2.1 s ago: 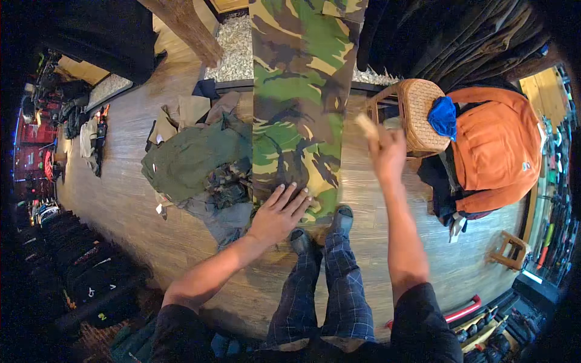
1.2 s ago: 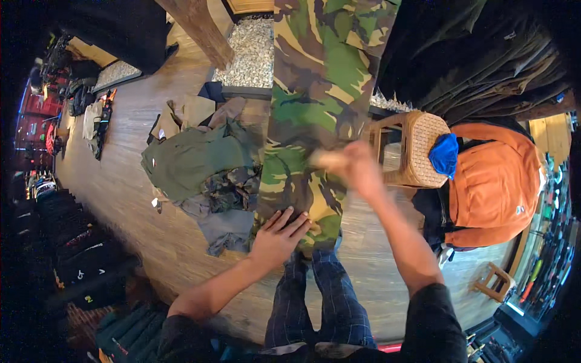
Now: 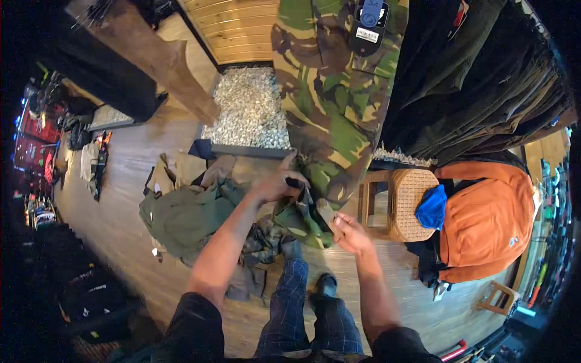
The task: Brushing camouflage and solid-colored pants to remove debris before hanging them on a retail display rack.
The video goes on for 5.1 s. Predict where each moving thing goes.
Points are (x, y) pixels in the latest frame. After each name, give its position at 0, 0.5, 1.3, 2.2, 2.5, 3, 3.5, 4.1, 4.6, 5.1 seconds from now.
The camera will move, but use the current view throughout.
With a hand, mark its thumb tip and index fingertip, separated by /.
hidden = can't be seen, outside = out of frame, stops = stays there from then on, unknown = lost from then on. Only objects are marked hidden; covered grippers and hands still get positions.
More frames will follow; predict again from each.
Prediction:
camouflage pants on clip hanger: (334, 109) (336, 89) (314, 78) (331, 61) (334, 65) (312, 46) (329, 51) (317, 24) outside outside
wooden clothes brush: (328, 216) (365, 187) (345, 123) (341, 147) (371, 117) (269, 108) (383, 2) outside outside outside
left hand: (301, 195)/(305, 183) (315, 199)/(310, 188) (302, 210)/(298, 202) (296, 102)/(301, 95) (302, 125)/(299, 121) (284, 134)/(287, 131) (280, 145)/(287, 140) (248, 18)/(258, 26) outside outside
right hand: (337, 219)/(329, 216) (362, 198)/(366, 192) (348, 129)/(354, 115) (346, 155)/(345, 142) (369, 128)/(376, 115) (300, 100)/(301, 93) (379, 14)/(397, 6) outside/(372, 4) outside outside

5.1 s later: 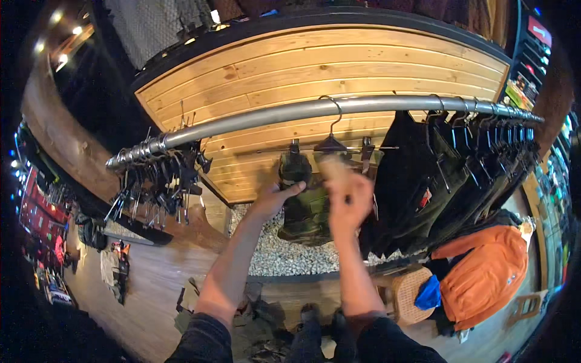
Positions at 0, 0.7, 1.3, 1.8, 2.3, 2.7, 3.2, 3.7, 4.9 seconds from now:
camouflage pants on clip hanger: (309, 204) (318, 202) (322, 186) (309, 193) (307, 202) (310, 202) (314, 220) (310, 224) (336, 173)
wooden clothes brush: (334, 171) (341, 178) (344, 205) (347, 222) (323, 244) (314, 235) (342, 244) (316, 249) (332, 216)
left hand: (295, 187)/(294, 178) (298, 191)/(300, 179) (296, 193)/(296, 176) (299, 238)/(300, 221) (282, 264)/(286, 249) (280, 263)/(285, 249) (284, 274)/(298, 273) (288, 284)/(303, 282) (331, 218)/(326, 172)
right hand: (322, 186)/(333, 179) (343, 193)/(350, 188) (341, 214)/(344, 215) (346, 228)/(352, 226) (322, 249)/(327, 246) (316, 248)/(325, 241) (339, 242)/(339, 244) (324, 261)/(327, 259) (338, 228)/(341, 210)

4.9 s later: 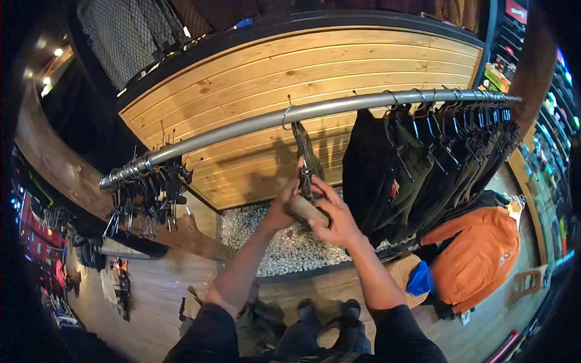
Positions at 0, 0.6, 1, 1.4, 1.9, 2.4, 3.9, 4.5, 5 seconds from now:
camouflage pants on clip hanger: (309, 172) (313, 204) (306, 206) (314, 203) (310, 200) (312, 203) (306, 200) (301, 203) (301, 202)
wooden clothes brush: (307, 211) (345, 164) (317, 139) (362, 168) (345, 193) (357, 193) (268, 224) (333, 221) (334, 230)
left hand: (308, 214)/(302, 172) (309, 187)/(298, 174) (289, 188)/(282, 173) (267, 166)/(266, 160) (281, 200)/(281, 191) (286, 221)/(288, 213) (275, 221)/(279, 218) (274, 213)/(279, 209) (269, 224)/(269, 218)
right hand: (314, 222)/(315, 206) (353, 161)/(338, 158) (321, 130)/(310, 135) (368, 165)/(355, 162) (346, 201)/(348, 192) (342, 205)/(352, 195) (283, 223)/(284, 213) (340, 216)/(339, 207) (334, 230)/(335, 224)

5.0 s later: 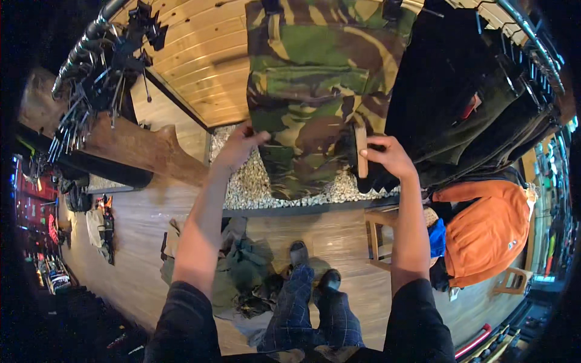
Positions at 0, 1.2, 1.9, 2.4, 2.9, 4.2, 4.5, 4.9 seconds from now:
camouflage pants on clip hanger: (318, 104) (319, 131) (323, 128) (317, 125) (313, 142) (326, 183) (327, 191) (308, 191)
wooden clothes brush: (360, 151) (250, 200) (297, 130) (323, 150) (344, 196) (368, 234) (366, 237) (307, 274)
left hand: (268, 132)/(269, 124) (281, 202)/(279, 187) (287, 199)/(285, 189) (288, 198)/(287, 185) (271, 194)/(270, 184) (285, 267)/(297, 259) (291, 276)/(303, 268) (283, 285)/(294, 280)
right hand: (362, 151)/(360, 144) (282, 192)/(287, 183) (308, 154)/(315, 142) (349, 163)/(358, 153) (345, 197)/(341, 190) (371, 235)/(362, 228) (370, 240)/(363, 232) (343, 267)/(342, 263)

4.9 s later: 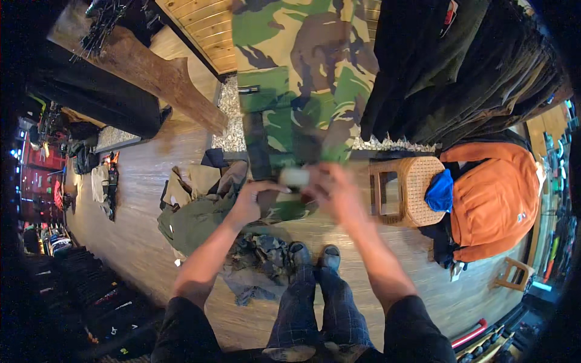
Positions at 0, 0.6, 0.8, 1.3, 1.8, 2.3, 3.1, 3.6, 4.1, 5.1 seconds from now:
camouflage pants on clip hanger: (304, 91) (299, 118) (299, 130) (314, 188) (311, 253) (307, 280) (288, 276) (287, 249) (311, 229) (332, 197)
wooden clothes brush: (296, 178) (333, 199) (330, 217) (321, 261) (323, 288) (349, 301) (271, 307) (321, 192) (311, 171) (347, 136)
left hand: (269, 199)/(282, 190) (260, 197)/(267, 183) (256, 214)/(250, 180) (287, 264)/(283, 252) (295, 311)/(288, 299) (298, 327)/(308, 322) (291, 333)/(300, 323) (286, 322)/(295, 312) (295, 306)/(303, 295) (305, 305)/(313, 294)
right hand: (337, 173)/(335, 167) (341, 195)/(331, 195) (333, 216)/(326, 213) (324, 262)/(322, 256) (327, 288)/(321, 287) (341, 312)/(347, 303) (291, 303)/(287, 294) (322, 215)/(332, 205) (316, 195)/(323, 181) (352, 154)/(357, 145)

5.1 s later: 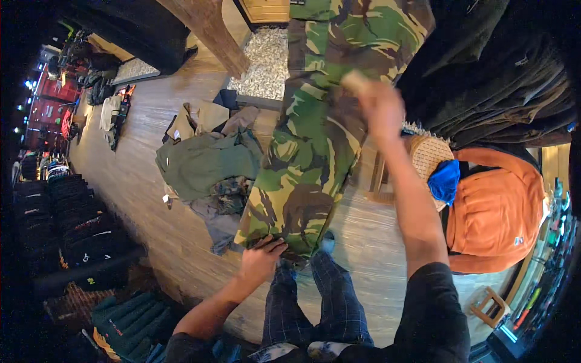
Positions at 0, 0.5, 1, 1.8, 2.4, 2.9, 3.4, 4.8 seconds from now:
camouflage pants on clip hanger: (327, 109) (321, 85) (360, 56) (315, 40) outside outside outside outside
wooden clothes brush: (357, 84) (341, 121) (355, 131) (357, 70) (415, 176) (415, 180) hidden hidden
left hand: (274, 257)/(286, 247) (282, 249)/(286, 237) (303, 108)/(302, 99) (270, 103)/(276, 112) (347, 137)/(347, 130) (397, 154)/(397, 152) (329, 52)/(331, 51) outside
right hand: (359, 103)/(365, 95) (344, 123)/(339, 122) (358, 135)/(355, 131) (360, 86)/(369, 84) (415, 172)/(411, 173) (423, 184)/(419, 186) (426, 56)/(424, 58) outside

